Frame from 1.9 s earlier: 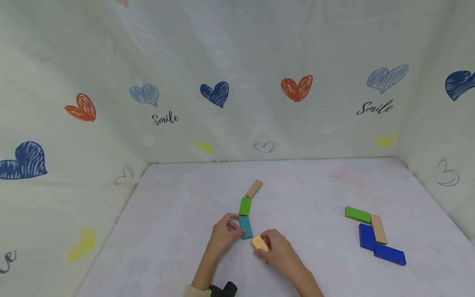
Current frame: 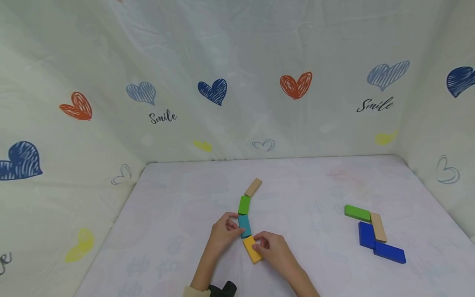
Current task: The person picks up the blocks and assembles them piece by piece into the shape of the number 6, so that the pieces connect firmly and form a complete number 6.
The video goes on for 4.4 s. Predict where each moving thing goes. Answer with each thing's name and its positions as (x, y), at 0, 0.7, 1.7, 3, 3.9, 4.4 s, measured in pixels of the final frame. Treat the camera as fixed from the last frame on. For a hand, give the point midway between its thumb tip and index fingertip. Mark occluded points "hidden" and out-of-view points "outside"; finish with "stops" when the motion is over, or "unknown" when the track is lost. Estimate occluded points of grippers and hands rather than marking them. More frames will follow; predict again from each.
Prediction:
dark blue block: (390, 252) (390, 252) (390, 252) (389, 252) (372, 254) (330, 256)
left hand: (239, 225) (239, 225) (238, 238) (248, 251) stops
right hand: (250, 247) (250, 246) (279, 236) (395, 256) (379, 260) (334, 260)

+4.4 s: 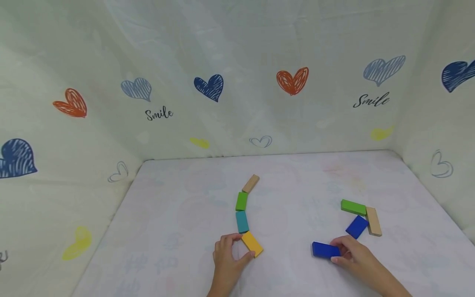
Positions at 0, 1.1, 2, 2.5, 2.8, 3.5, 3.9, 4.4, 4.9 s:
dark blue block: (327, 251) (279, 254) stops
right hand: (331, 255) (281, 257) unknown

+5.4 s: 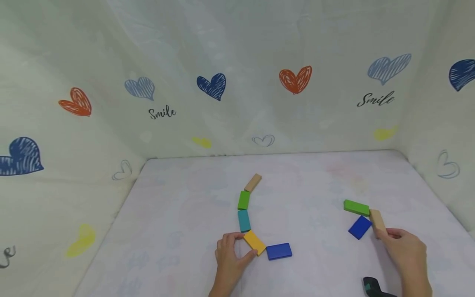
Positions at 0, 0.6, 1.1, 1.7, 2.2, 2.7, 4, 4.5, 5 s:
plain wooden block: (378, 224) (380, 221) (364, 214) (332, 220) (315, 227) (306, 229) (289, 227) stops
right hand: (385, 235) (388, 232) (372, 223) (338, 226) (318, 232) (309, 235) (290, 226) stops

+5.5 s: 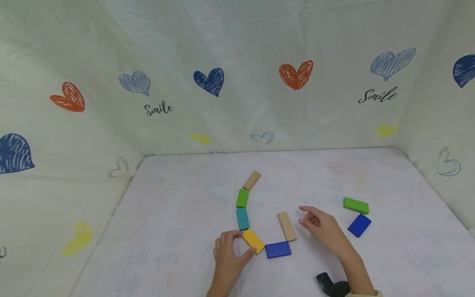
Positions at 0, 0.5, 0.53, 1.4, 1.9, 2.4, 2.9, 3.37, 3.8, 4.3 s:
dark blue block: (359, 225) (359, 226) (359, 226) (359, 226) (359, 227) (358, 226) (348, 223) (329, 218) (309, 207) (288, 200)
left hand: (248, 244) (243, 241) (242, 240) (233, 216) stops
right hand: (299, 217) (332, 207) (334, 206) (361, 223) (360, 228) (360, 228) (349, 226) (329, 222) (308, 211) (288, 204)

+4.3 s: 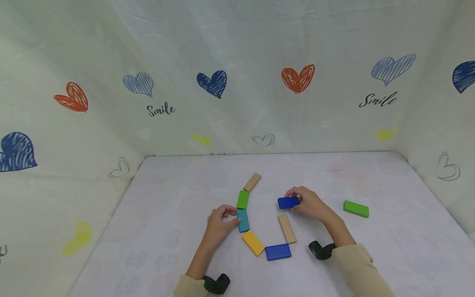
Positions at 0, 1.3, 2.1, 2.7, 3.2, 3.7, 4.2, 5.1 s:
dark blue block: (289, 202) (258, 208) stops
right hand: (289, 206) (255, 207) (255, 206) (255, 206) (271, 196) (316, 195) (349, 204) (360, 211)

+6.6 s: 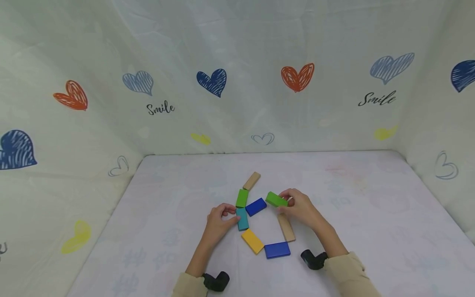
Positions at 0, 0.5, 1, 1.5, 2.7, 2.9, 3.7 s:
green block: (278, 200) (266, 209) (272, 208) (278, 207) stops
right hand: (278, 205) (266, 212) (273, 213) (279, 211) (278, 209) (278, 209) (290, 213)

